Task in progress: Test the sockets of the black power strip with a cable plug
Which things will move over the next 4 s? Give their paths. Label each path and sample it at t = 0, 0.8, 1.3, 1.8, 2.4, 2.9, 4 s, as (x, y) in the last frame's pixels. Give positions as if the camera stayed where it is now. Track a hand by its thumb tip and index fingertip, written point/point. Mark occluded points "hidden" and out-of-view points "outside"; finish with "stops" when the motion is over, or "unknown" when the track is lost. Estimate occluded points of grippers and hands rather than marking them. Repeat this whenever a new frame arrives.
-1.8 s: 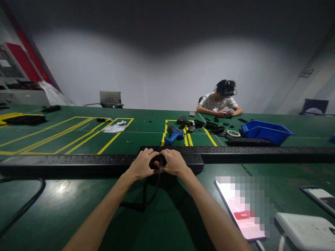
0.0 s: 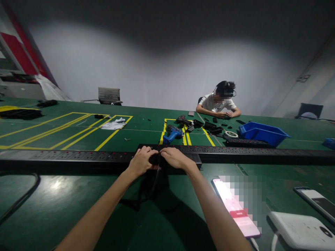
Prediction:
black cable plug: (159, 160) (159, 159) (159, 159) (159, 157) (160, 157) (160, 157) (183, 166)
right hand: (161, 153)/(160, 155) (160, 155)/(160, 156) (160, 160)/(161, 152) (156, 155)/(160, 153) (157, 154)/(160, 155) (158, 153)/(161, 154) (179, 161)/(183, 161)

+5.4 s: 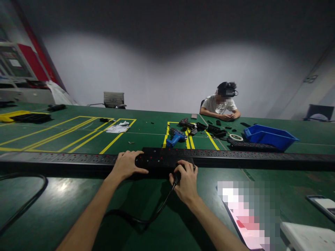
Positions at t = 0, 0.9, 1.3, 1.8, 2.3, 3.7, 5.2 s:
black cable plug: (177, 178) (171, 178) (171, 177) (160, 158) (160, 158) (159, 159) (163, 161)
left hand: (147, 169)/(144, 153) (177, 188)/(165, 188) (172, 179)/(163, 187) (160, 158)/(159, 167) (160, 159)/(158, 170) (161, 162)/(160, 154) (167, 163)/(165, 157)
right hand: (174, 173)/(175, 172) (173, 180)/(172, 172) (170, 182)/(170, 168) (172, 179)/(172, 168) (173, 179)/(171, 167) (170, 186)/(167, 182) (168, 186)/(166, 184)

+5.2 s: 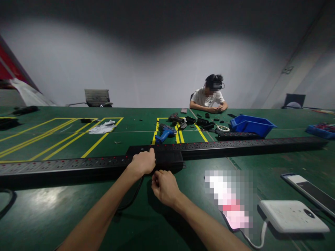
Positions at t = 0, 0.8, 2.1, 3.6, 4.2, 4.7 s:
black cable plug: (150, 158) (150, 159) (150, 158) (147, 161) (146, 163) (147, 157)
left hand: (154, 159)/(152, 154) (154, 160)/(152, 155) (147, 162)/(146, 158) (150, 158)/(148, 163) (150, 165)/(147, 168) (144, 145)/(145, 145)
right hand: (156, 182)/(154, 181) (155, 182)/(155, 181) (160, 172)/(157, 171) (138, 142)/(141, 143) (141, 141)/(143, 142) (159, 140)/(159, 139)

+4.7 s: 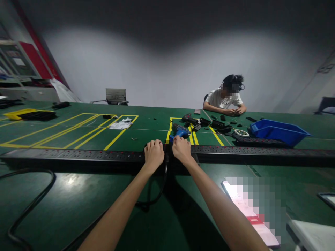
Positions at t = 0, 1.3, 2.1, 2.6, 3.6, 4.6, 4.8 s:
left hand: (161, 144)/(161, 144) (161, 149)/(164, 143) (161, 157)/(165, 154) (165, 166)/(165, 154) (168, 167)/(166, 154) (171, 168)/(166, 154) (171, 167)/(166, 154)
right hand: (175, 140)/(175, 140) (168, 145)/(170, 142) (173, 141)/(178, 139) (166, 154)/(174, 142) (184, 144)/(181, 144) stops

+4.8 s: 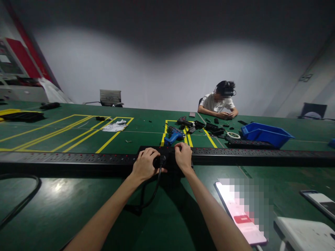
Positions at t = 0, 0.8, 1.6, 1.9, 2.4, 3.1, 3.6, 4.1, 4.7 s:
left hand: (165, 169)/(161, 156) (156, 162)/(161, 156) (152, 161)/(160, 155) stops
right hand: (178, 146)/(175, 147) (164, 164)/(163, 156) (159, 158)/(162, 157) (159, 159)/(163, 156) (162, 162)/(162, 157) (159, 155)/(162, 156) (158, 169)/(162, 156) (161, 160)/(163, 155) (160, 161)/(163, 156)

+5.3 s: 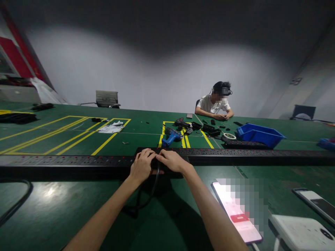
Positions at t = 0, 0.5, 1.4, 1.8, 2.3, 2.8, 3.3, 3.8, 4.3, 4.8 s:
left hand: (157, 165)/(158, 155) (156, 165)/(158, 156) (150, 161)/(158, 155) (155, 163)/(158, 156) (155, 164)/(158, 156) (150, 161)/(158, 156) (151, 159)/(158, 155) (156, 164)/(158, 155) (151, 162)/(158, 157) (151, 160)/(157, 156)
right hand: (157, 156)/(160, 158) (162, 164)/(160, 158) (160, 162)/(160, 157) (160, 155)/(160, 159) (160, 156)/(160, 158) (157, 162)/(160, 157) (158, 161)/(160, 157) (158, 154)/(160, 159) (163, 164)/(160, 158) (157, 160)/(160, 157)

